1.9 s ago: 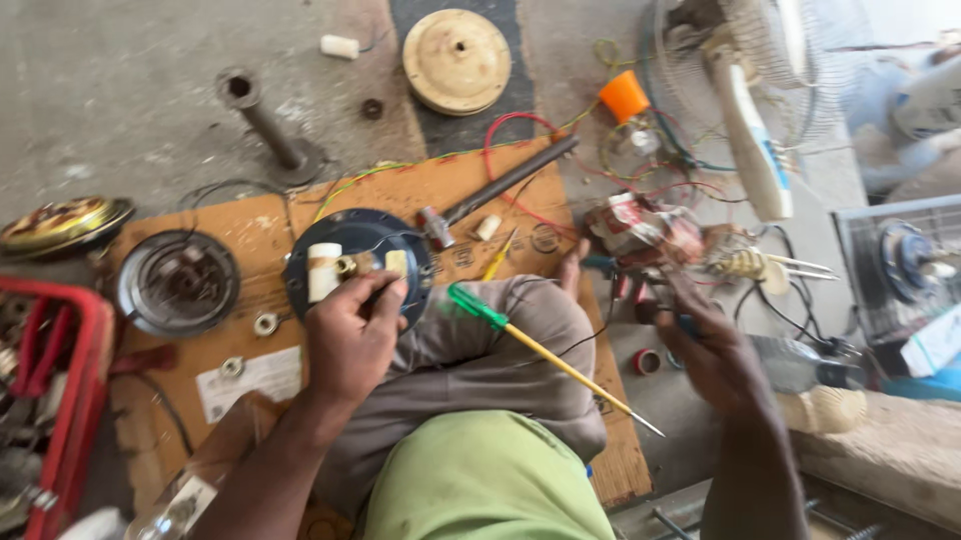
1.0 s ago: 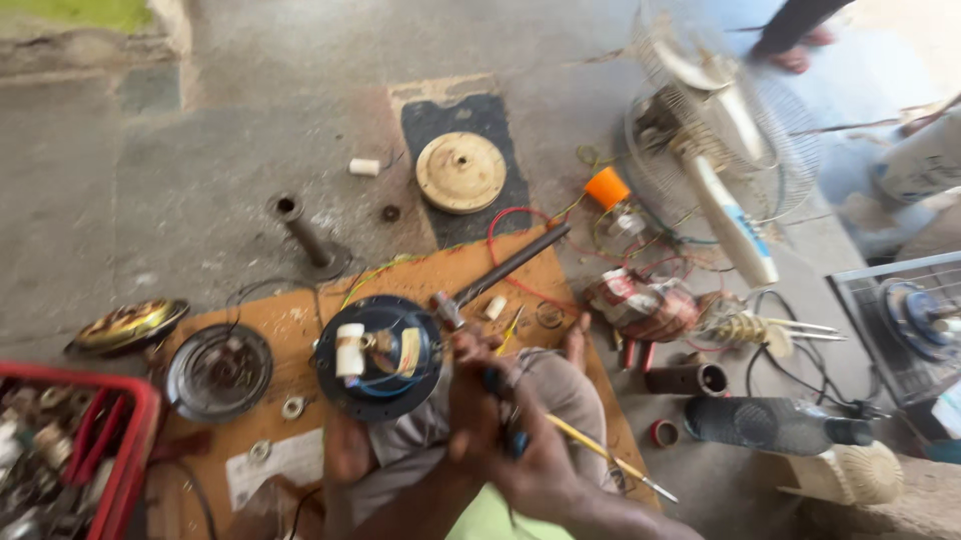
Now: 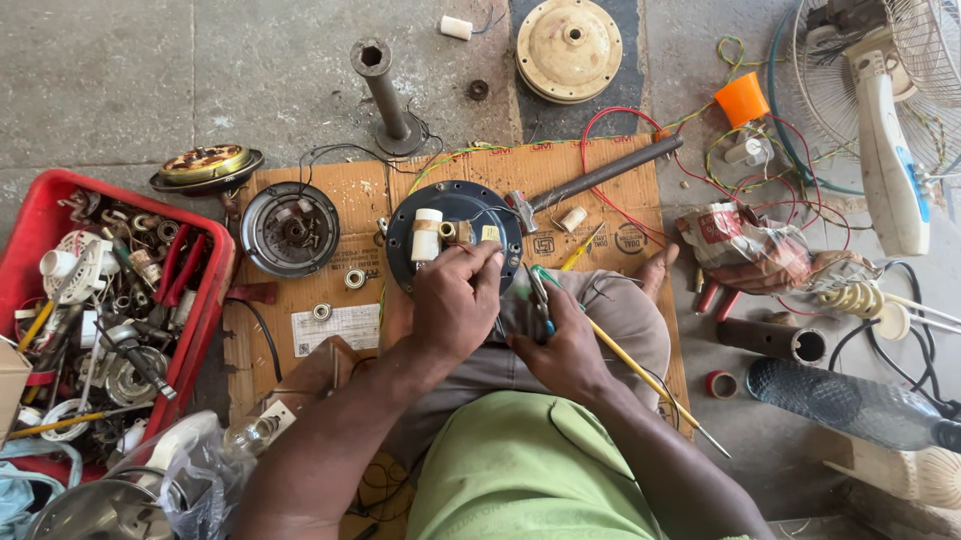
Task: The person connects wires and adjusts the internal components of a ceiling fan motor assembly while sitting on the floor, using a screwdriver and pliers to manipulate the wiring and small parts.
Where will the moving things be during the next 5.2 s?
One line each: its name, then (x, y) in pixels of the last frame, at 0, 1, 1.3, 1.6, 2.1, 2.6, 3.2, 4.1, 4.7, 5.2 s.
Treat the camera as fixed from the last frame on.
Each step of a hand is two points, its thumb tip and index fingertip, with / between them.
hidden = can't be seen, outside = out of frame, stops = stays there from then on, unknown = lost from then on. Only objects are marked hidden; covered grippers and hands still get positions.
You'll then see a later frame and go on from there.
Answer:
blue-handled wire stripper pliers: (541, 303) (526, 276) (527, 273) (528, 274) (532, 273) (531, 273) (530, 275) (532, 278) stops
right hand: (512, 340)/(538, 279) (511, 308)/(532, 255) (525, 304)/(533, 266) (515, 314)/(522, 256) (527, 325)/(524, 255) (515, 305)/(533, 286) (509, 319)/(520, 279) (512, 333)/(520, 285) (524, 330)/(526, 294) (524, 333)/(535, 305)

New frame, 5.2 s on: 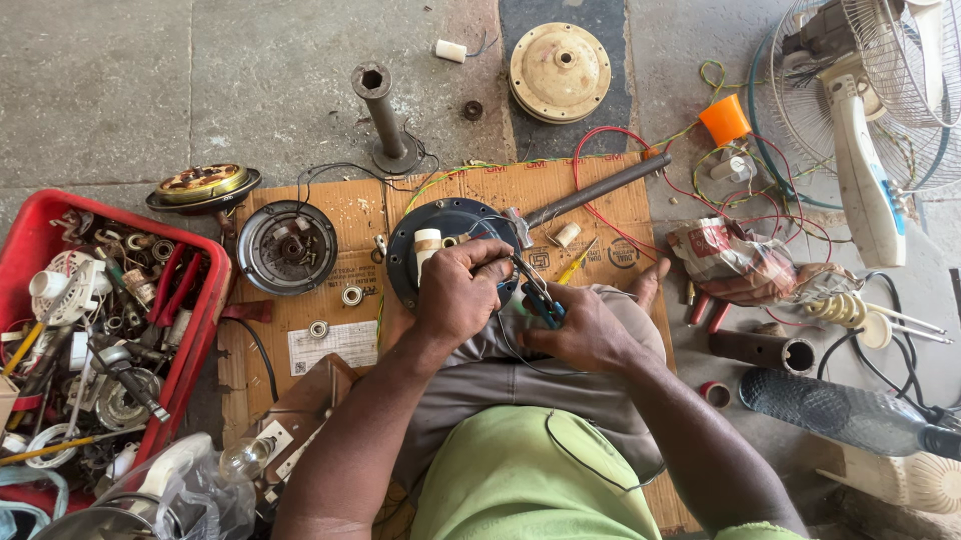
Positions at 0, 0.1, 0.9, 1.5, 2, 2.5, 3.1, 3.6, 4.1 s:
blue-handled wire stripper pliers: (536, 293) (536, 293) (534, 292) (534, 291) (531, 290) (535, 281) (541, 277) (528, 274) (641, 270)
thin fan motor wires: (508, 251) (508, 250) (506, 251) (505, 253) (502, 254) (500, 251) (500, 249) (494, 243) (489, 241)
right hand: (527, 340)/(536, 313) (527, 341)/(538, 317) (520, 343)/(531, 324) (504, 354)/(522, 315) (506, 351)/(522, 325) (535, 331)/(533, 291) (534, 317)/(533, 248) (522, 301)/(522, 252) (617, 270)/(624, 249)

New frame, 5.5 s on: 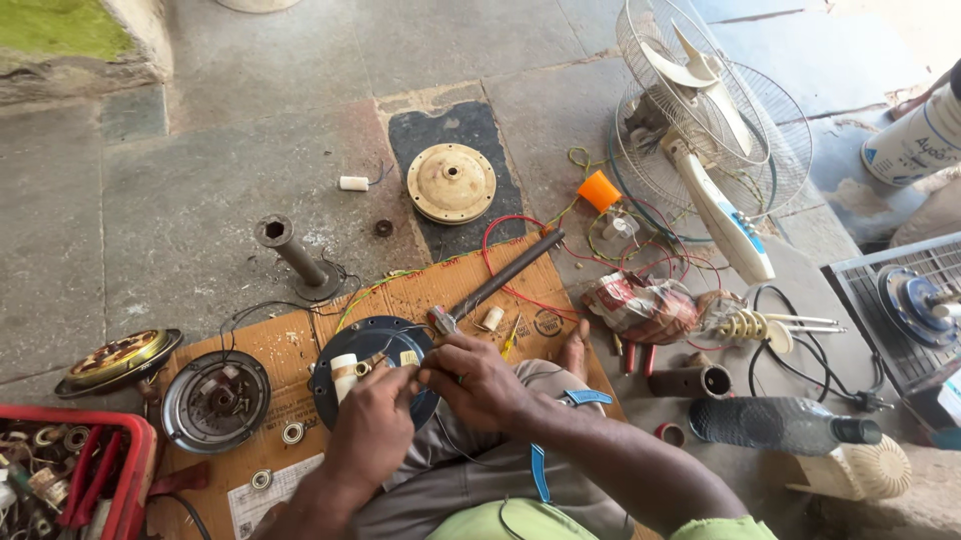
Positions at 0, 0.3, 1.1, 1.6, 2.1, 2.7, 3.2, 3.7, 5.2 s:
left hand: (412, 383)/(419, 372) (401, 382)/(413, 369) (414, 382)/(413, 371) (413, 379)/(413, 370) (417, 374)/(415, 365) (411, 365)/(408, 359) (412, 362)/(410, 355) (412, 365)/(407, 355) (415, 370)/(415, 361)
right hand: (425, 377)/(425, 370) (431, 373)/(431, 381) (426, 365)/(445, 379) (421, 369)/(422, 370) (424, 355)/(437, 365) (472, 299)/(465, 325) (437, 361)/(427, 344) (429, 359)/(424, 345) (426, 358)/(420, 365)

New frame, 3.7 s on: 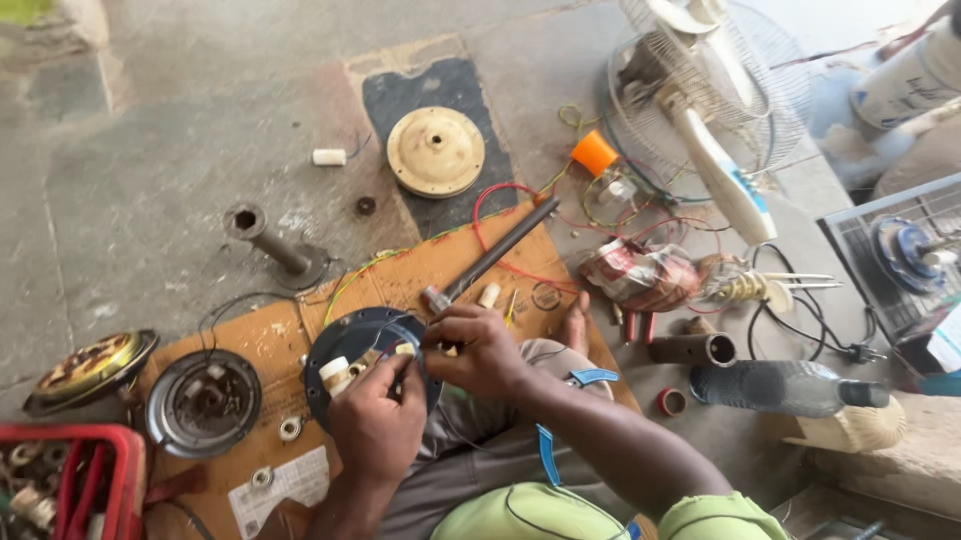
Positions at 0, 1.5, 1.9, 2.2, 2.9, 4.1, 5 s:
blue-handled wire stripper pliers: (562, 402) (562, 402) (562, 402) (562, 402) (564, 387) (545, 363) (454, 378)
thin fan motor wires: (416, 353) (422, 356) (415, 364) (413, 388) (423, 385) (415, 370) (422, 372)
left hand: (415, 363)/(409, 353) (419, 368)/(418, 357) (415, 374)/(411, 364) (412, 406)/(390, 380) (438, 408)/(423, 374) (424, 375)/(422, 375) (426, 378)/(425, 375)
right hand: (432, 354)/(426, 340) (429, 352)/(423, 359) (476, 327)/(468, 331) (536, 348)/(540, 339) (605, 399)/(604, 387) (532, 397)/(542, 360) (464, 403)/(464, 346)

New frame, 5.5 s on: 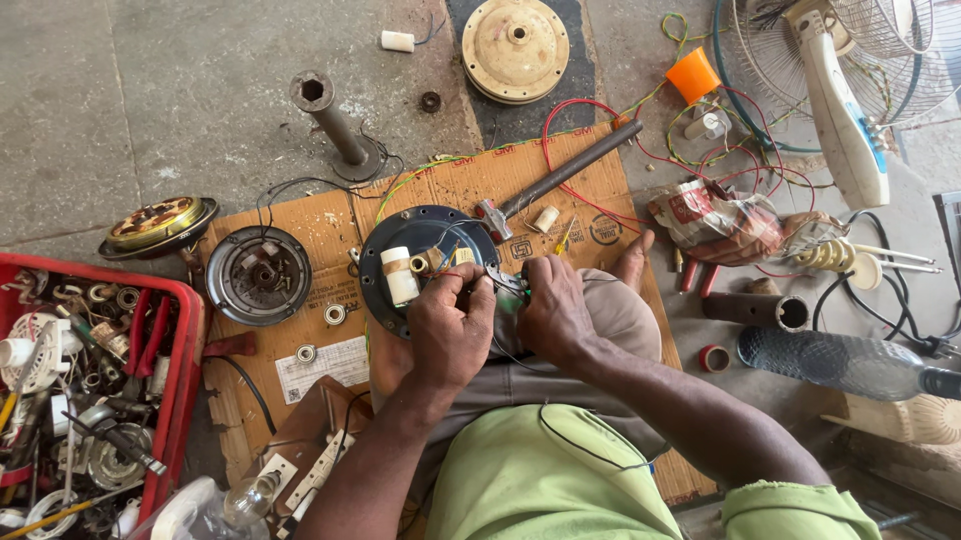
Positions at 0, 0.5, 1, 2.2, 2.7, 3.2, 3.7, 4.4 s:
blue-handled wire stripper pliers: (510, 285) (509, 281) (507, 284) (512, 282) (510, 280) (511, 279) (509, 277) (644, 242)
right hand: (527, 301)/(527, 268) (520, 309)/(521, 260) (517, 303)/(513, 274) (509, 329)/(502, 261) (513, 331)/(506, 256) (530, 300)/(522, 268) (514, 306)/(509, 265) (629, 249)/(643, 224)

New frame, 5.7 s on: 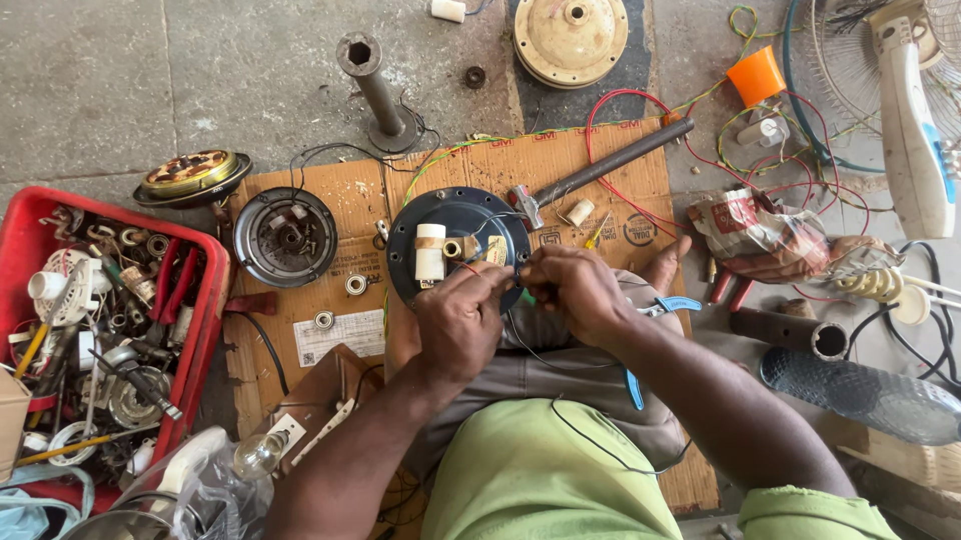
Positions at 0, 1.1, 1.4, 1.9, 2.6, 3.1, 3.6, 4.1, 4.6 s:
small yellow tester screwdriver: (595, 233) (595, 233) (595, 233) (595, 233) (589, 261) (628, 180) (495, 235) (583, 182) (373, 253)
thin fan motor wires: (514, 273) (509, 265) (505, 259) (508, 266) (493, 260) (486, 259) (479, 286) (469, 270) (461, 304)
left hand: (487, 279)/(508, 263) (504, 271)/(499, 259) (503, 268)/(500, 256) (503, 278)/(502, 265) (500, 277)/(493, 258) (485, 262)/(477, 263) (491, 290)/(485, 283) (485, 289)/(476, 282) (468, 279)/(452, 255)
right hand: (528, 266)/(524, 275) (531, 237)/(515, 249) (527, 245)/(507, 251) (515, 262)/(519, 264) (580, 247)/(585, 252) (651, 201)/(642, 184) (499, 277)/(488, 234) (556, 213)/(566, 169) (404, 281)/(382, 230)

